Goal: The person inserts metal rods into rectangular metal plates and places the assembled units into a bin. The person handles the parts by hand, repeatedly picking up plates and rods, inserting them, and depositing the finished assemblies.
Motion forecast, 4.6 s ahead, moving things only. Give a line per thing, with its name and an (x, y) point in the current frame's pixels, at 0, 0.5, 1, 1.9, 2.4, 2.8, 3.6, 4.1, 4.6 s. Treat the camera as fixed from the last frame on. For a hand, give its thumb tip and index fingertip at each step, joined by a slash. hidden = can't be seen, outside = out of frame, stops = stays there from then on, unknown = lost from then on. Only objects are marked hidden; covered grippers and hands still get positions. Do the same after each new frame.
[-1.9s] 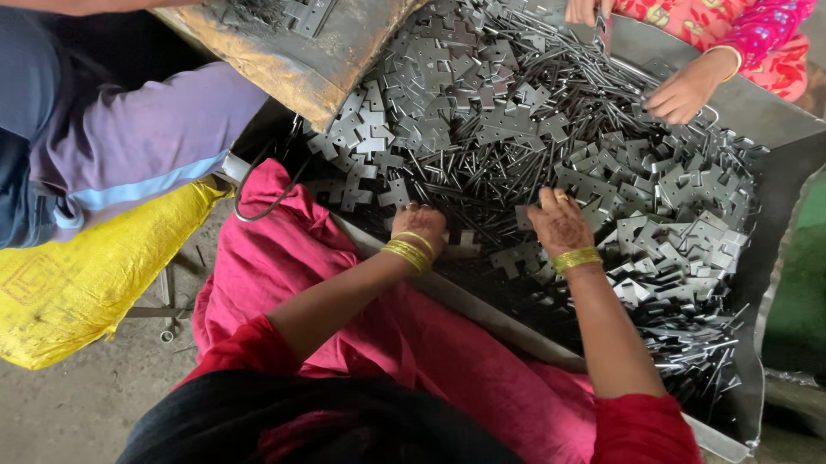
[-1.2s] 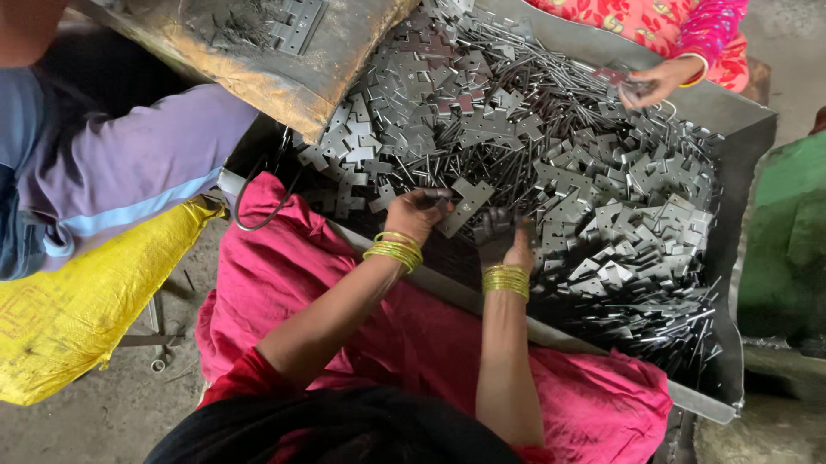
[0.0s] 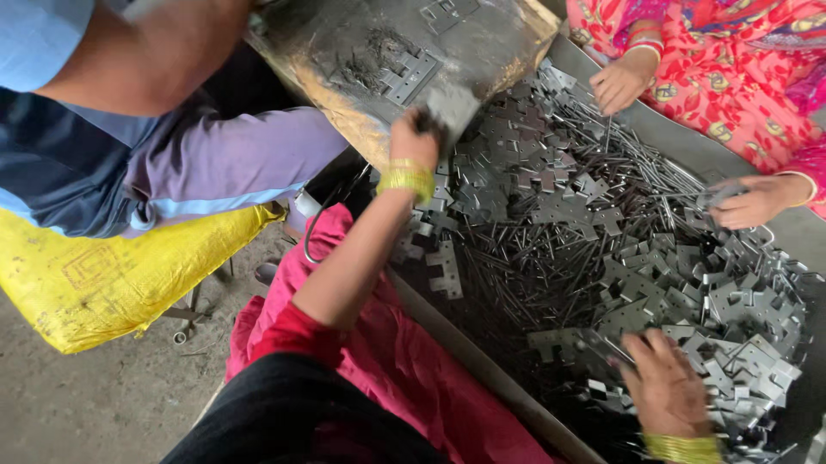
notched metal hinge plate: (453, 107) (432, 98) (410, 89) (410, 89) hidden hidden hidden hidden hidden
notched metal hinge plate: (440, 113) (417, 99) (391, 83) (391, 83) hidden hidden hidden hidden hidden
notched metal hinge plate: (601, 351) (562, 311) (556, 298) (635, 284) (590, 279) (540, 331) (478, 278) (424, 183) (363, 76)
notched metal hinge plate: (445, 268) (445, 268) (445, 268) (445, 268) (448, 247) (481, 277) (488, 286) (437, 188) (381, 83)
left hand: (442, 120)/(435, 106) (402, 64)/(366, 38) (497, 264)/(488, 254) (437, 232)/(432, 221) (452, 249)/(448, 257) (467, 257)/(480, 234) (478, 293)/(477, 270) (395, 102)/(376, 97) (507, 252)/(506, 222)
right hand: (619, 369)/(626, 343) (557, 307)/(569, 309) (560, 306)/(568, 294) (673, 276)/(645, 271) (600, 270)/(604, 273) (541, 318)/(541, 310) (546, 336)/(546, 317) (548, 338)/(556, 342) (523, 311)/(536, 313)

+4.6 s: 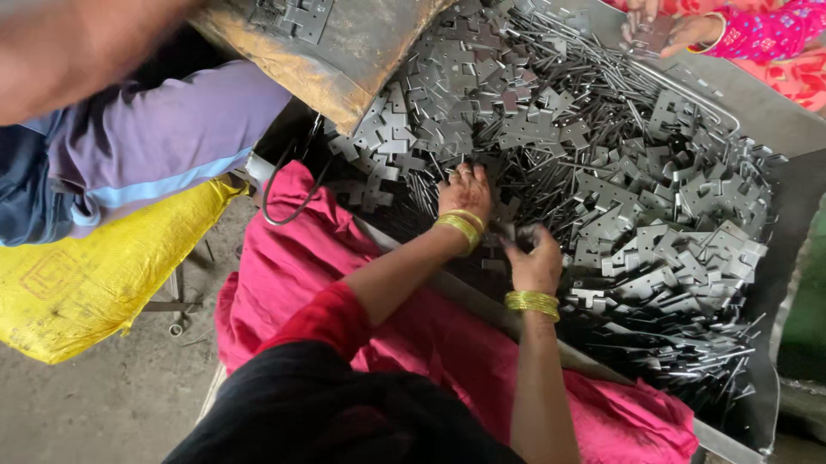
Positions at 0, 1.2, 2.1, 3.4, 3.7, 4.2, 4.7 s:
notched metal hinge plate: (516, 236) (697, 245) (525, 266) hidden outside stops
notched metal hinge plate: hidden hidden (506, 232) hidden outside stops
notched metal hinge plate: hidden hidden hidden (623, 227) (521, 170) (575, 211) (509, 255)
left hand: (479, 185)/(475, 154) (532, 263)/(529, 252) (512, 224)/(535, 203) (384, 27)/outside (446, 189)/(437, 176) (440, 141)/(434, 131) (436, 162)/(433, 159)
right hand: (503, 240)/(517, 240) (649, 227)/(673, 213) (519, 238)/(516, 234) (648, 226)/(638, 221) (526, 176)/(531, 172) (567, 206)/(565, 209) (512, 247)/(511, 233)

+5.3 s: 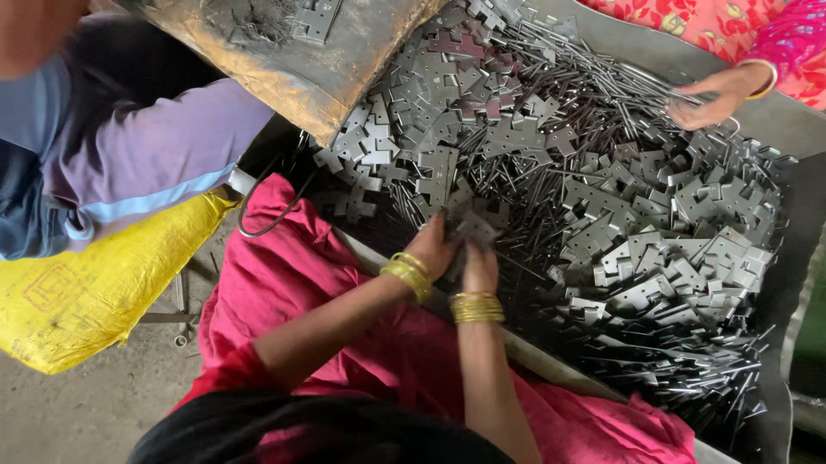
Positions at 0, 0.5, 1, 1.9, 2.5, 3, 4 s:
notched metal hinge plate: (476, 232) (411, 148) (378, 108) (308, 21) (308, 21) hidden hidden
notched metal hinge plate: (458, 219) (427, 150) (397, 109) (333, 21) (333, 21) hidden hidden
notched metal hinge plate: hidden (490, 204) (493, 229) (482, 203) (531, 254) (488, 237) hidden
notched metal hinge plate: hidden hidden hidden (417, 188) (426, 183) (470, 217) hidden
left hand: (456, 233)/(449, 211) (410, 149)/(407, 132) (359, 42)/(350, 21) (406, 191)/(403, 179) (412, 186)/(415, 173) (466, 228)/(458, 206) (338, 53)/outside
right hand: (473, 230)/(468, 224) (501, 200)/(515, 196) (490, 236)/(513, 228) (497, 208)/(495, 197) (533, 244)/(535, 232) (522, 215)/(493, 218) (529, 253)/(537, 238)

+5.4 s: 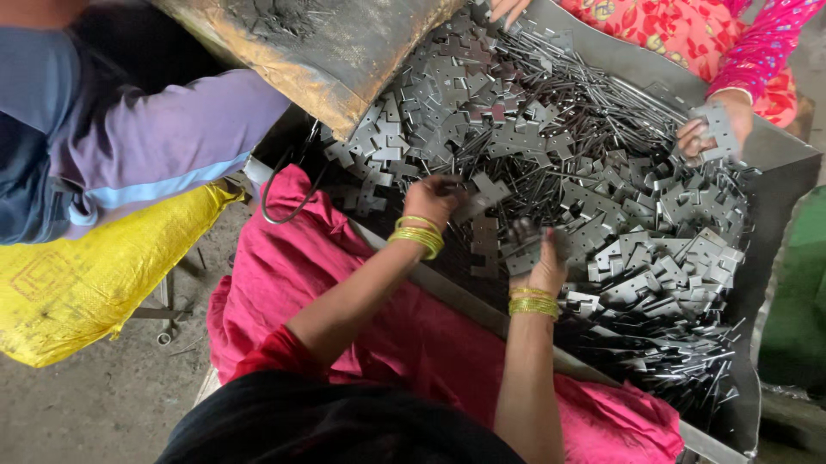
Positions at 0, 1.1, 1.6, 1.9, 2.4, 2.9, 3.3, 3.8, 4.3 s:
notched metal hinge plate: (533, 250) (384, 41) (324, 41) hidden hidden hidden hidden hidden hidden
notched metal hinge plate: (480, 197) (395, 47) (349, 42) hidden hidden hidden hidden hidden hidden
notched metal hinge plate: (485, 246) (486, 236) (497, 213) (504, 199) (496, 252) (469, 235) (453, 195) (377, 31) (334, 41)
notched metal hinge plate: hidden hidden hidden hidden hidden (450, 132) (419, 191) (390, 35) (358, 42)
notched metal hinge plate: hidden hidden hidden (452, 202) (452, 202) (452, 202) (474, 204) (503, 208) (535, 211)
left hand: (460, 195)/(450, 179) (382, 94)/(372, 61) (504, 206)/(498, 204) (420, 168)/(417, 163) (447, 148)/(441, 134) (442, 147)/(436, 137) (431, 208)/(413, 180) (384, 42)/(362, 38) (435, 150)/(433, 140)
right hand: (548, 230)/(548, 232) (492, 247)/(507, 242) (492, 219)/(511, 211) (501, 206)/(510, 208) (529, 232)/(522, 231) (487, 226)/(475, 215) (449, 192)/(446, 193) (459, 220)/(449, 192) (531, 197)/(534, 197)

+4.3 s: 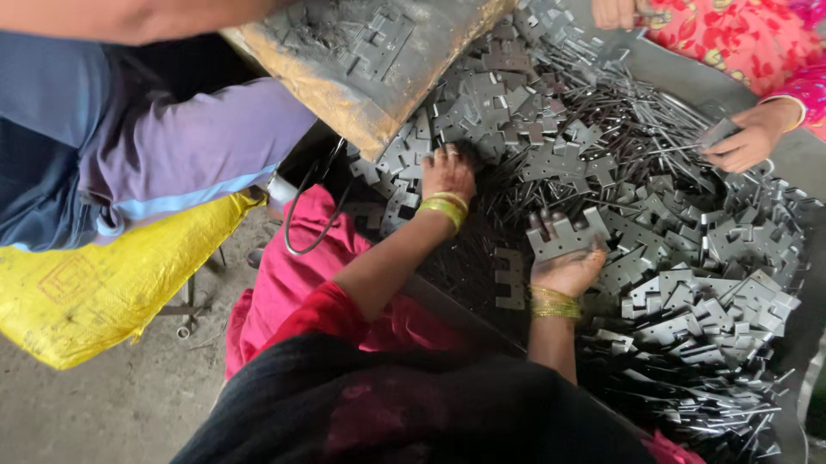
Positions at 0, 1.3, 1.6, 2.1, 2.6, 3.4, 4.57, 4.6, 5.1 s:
notched metal hinge plate: (568, 236) (438, 211) (444, 93) (409, 18) stops
notched metal hinge plate: hidden (452, 217) (460, 98) (431, 20) stops
notched metal hinge plate: hidden (510, 255) (475, 246) (477, 239) (518, 224) (502, 248) (316, 15) stops
notched metal hinge plate: hidden hidden hidden hidden (441, 187) (512, 258) (337, 16) stops
notched metal hinge plate: hidden hidden hidden hidden hidden hidden (566, 271) (573, 269) (513, 216)
left hand: (463, 162)/(461, 150) (444, 212)/(438, 197) (444, 115)/(432, 99) (465, 138)/(460, 141) (440, 180)/(420, 173) (495, 256)/(488, 236) (460, 220)/(458, 192) (462, 238)/(464, 213) (423, 184)/(417, 173)
right hand: (564, 218)/(566, 217) (503, 263)/(535, 263) (490, 258)/(494, 241) (477, 249)/(504, 244) (517, 230)/(530, 221) (572, 235)/(562, 243) (569, 267)/(581, 256) (573, 265)/(586, 252) (519, 220)/(526, 212)

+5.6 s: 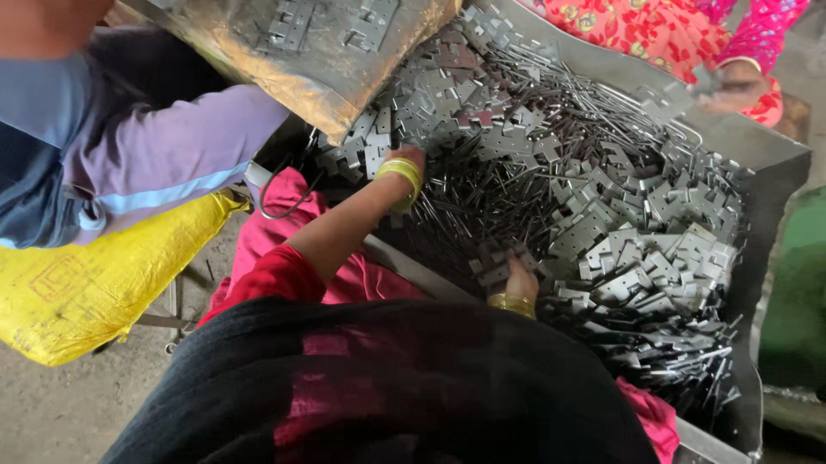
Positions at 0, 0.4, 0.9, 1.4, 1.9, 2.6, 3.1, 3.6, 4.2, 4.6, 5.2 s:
notched metal hinge plate: (503, 266) (484, 263) (476, 255) (449, 227) (424, 135) (328, 39) (328, 39) hidden hidden hidden hidden
notched metal hinge plate: hidden (399, 179) (456, 204) (459, 232) (437, 135) (348, 39) (348, 39) hidden hidden hidden hidden
notched metal hinge plate: hidden hidden hidden hidden hidden (548, 234) (481, 209) (536, 264) (485, 260) (487, 269) (430, 207)
notched metal hinge plate: hidden hidden hidden hidden hidden hidden hidden hidden (431, 203) (510, 231) (443, 205)
left hand: (418, 168)/(415, 160) (410, 200)/(406, 198) (448, 209)/(444, 196) (437, 246)/(442, 216) (415, 165)/(408, 142) (406, 174)/(405, 157) (411, 172)/(380, 143) (459, 222)/(458, 222) (415, 211)/(422, 189) (492, 232)/(512, 213) (424, 225)/(417, 197)
right hand: (515, 253)/(508, 246) (491, 247)/(486, 245) (496, 238)/(484, 234) (549, 225)/(579, 233) (579, 254)/(601, 253) (541, 219)/(547, 218) (482, 226)/(487, 218) (544, 255)/(543, 256) (489, 256)/(484, 255) (514, 249)/(500, 240) (545, 265)/(576, 253)

